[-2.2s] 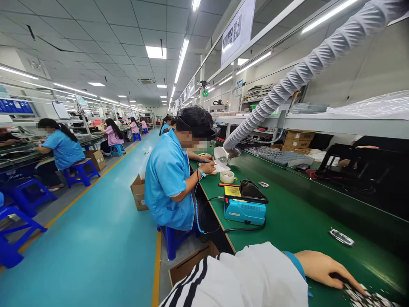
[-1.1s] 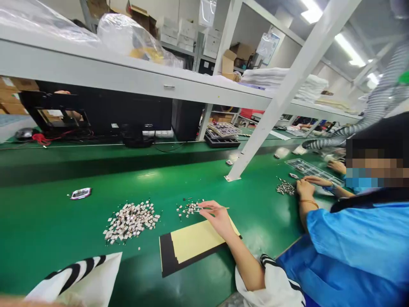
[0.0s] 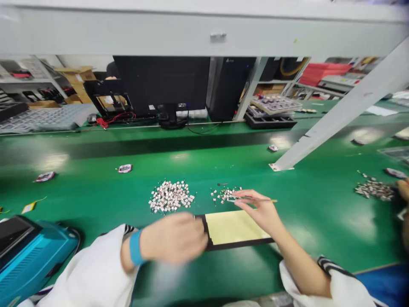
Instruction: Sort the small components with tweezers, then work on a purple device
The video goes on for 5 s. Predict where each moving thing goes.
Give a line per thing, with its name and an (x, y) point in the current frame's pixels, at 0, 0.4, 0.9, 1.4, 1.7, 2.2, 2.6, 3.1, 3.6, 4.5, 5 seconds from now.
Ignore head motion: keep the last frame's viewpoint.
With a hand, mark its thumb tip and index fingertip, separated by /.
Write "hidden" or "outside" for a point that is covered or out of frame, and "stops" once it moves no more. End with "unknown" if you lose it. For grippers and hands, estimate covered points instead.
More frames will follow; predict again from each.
metal tweezers with yellow end: (253, 200) (236, 200) (212, 232) (206, 242) (207, 228) (222, 199) (222, 199) (221, 201) (224, 197) (210, 216) (203, 224)
left hand: (199, 227)/(203, 222) (196, 197)/(195, 200) (200, 197)/(204, 195) (205, 215)/(211, 213) (203, 213)/(210, 208) (203, 210)/(207, 203) (204, 210)/(207, 200) (203, 210)/(200, 209) (204, 212)/(200, 210) (194, 199)/(194, 199) (199, 199)/(199, 198)
right hand: (235, 202)/(236, 197) (226, 205)/(228, 211) (211, 234)/(207, 218) (212, 236)/(206, 223) (209, 232)/(208, 225) (208, 208)/(208, 210) (207, 207)/(207, 209) (205, 208)/(206, 210) (208, 209)/(214, 210) (210, 220)/(208, 214) (213, 224)/(204, 214)

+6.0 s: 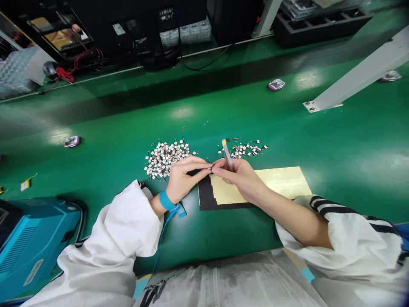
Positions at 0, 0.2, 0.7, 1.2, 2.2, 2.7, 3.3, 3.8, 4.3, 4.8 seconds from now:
metal tweezers with yellow end: (228, 156) (230, 155) (229, 156) (229, 153) (210, 193) (213, 182) (231, 156) (231, 157) (234, 157) (255, 143)
tiny white wired component: hidden hidden hidden hidden (203, 151) (204, 158) (214, 169) (212, 170) (214, 174) (228, 160)
left hand: (211, 171)/(213, 167) (211, 172)/(216, 166) (210, 173)/(214, 166) (211, 173)/(212, 167) (202, 154)/(202, 155) (202, 159)/(205, 156) (214, 172)/(213, 167) (210, 177)/(209, 170) (211, 179)/(211, 178) (207, 168)/(210, 166)
right hand: (211, 169)/(214, 172) (213, 169)/(216, 170) (211, 172)/(215, 173) (213, 173)/(218, 166) (217, 193)/(212, 187) (214, 187)/(216, 188) (214, 171)/(217, 172) (216, 174)/(216, 175) (214, 178)/(222, 177) (229, 157)/(231, 153)

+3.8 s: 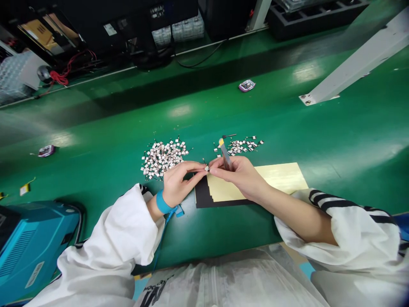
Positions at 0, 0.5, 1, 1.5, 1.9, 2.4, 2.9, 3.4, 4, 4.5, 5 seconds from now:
metal tweezers with yellow end: (226, 154) (229, 154) (249, 138) (228, 146) (209, 152) (230, 133) (224, 95) (225, 88) (253, 87) hidden hidden
purple device with open circuit board: (247, 85) (247, 85) (247, 85) (247, 85) (247, 85) (247, 85) (247, 85) (211, 89) hidden hidden hidden
small pile of tiny components: (241, 146) (241, 146) (241, 146) (241, 146) (247, 144) (246, 148) (250, 144) stops
tiny white wired component: (207, 168) (209, 172) (222, 157) hidden hidden hidden hidden hidden hidden hidden hidden
left hand: (206, 175)/(204, 168) (207, 177)/(206, 176) (203, 166)/(205, 164) (210, 169)/(210, 161) (222, 193)/(226, 189) (221, 195)/(225, 190) (208, 189)/(212, 188) (199, 184)/(209, 182) (220, 180)/(217, 149) (248, 222)/(243, 164) unknown
right hand: (210, 172)/(211, 172) (209, 175)/(217, 174) (223, 154)/(225, 150) (224, 157)/(225, 158) (220, 152)/(219, 149) (233, 138)/(234, 135) (218, 107)/(222, 104) (221, 97)/(225, 94) (220, 167)/(224, 151) unknown

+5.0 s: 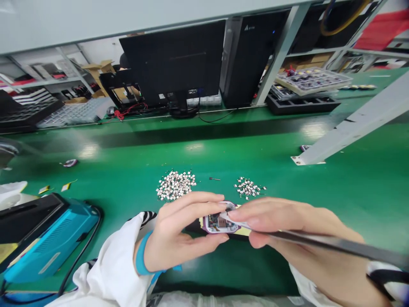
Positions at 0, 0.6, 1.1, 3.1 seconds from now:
metal tweezers with yellow end: (307, 240) (307, 257) (298, 242) (285, 265)
left hand: (223, 235)/(228, 209) (221, 229)/(222, 208) (220, 239)/(209, 233) (230, 266)/(215, 233)
right hand: (256, 241)/(250, 230) (253, 248)/(241, 247) (246, 241)/(246, 238) (269, 277)/(257, 270)

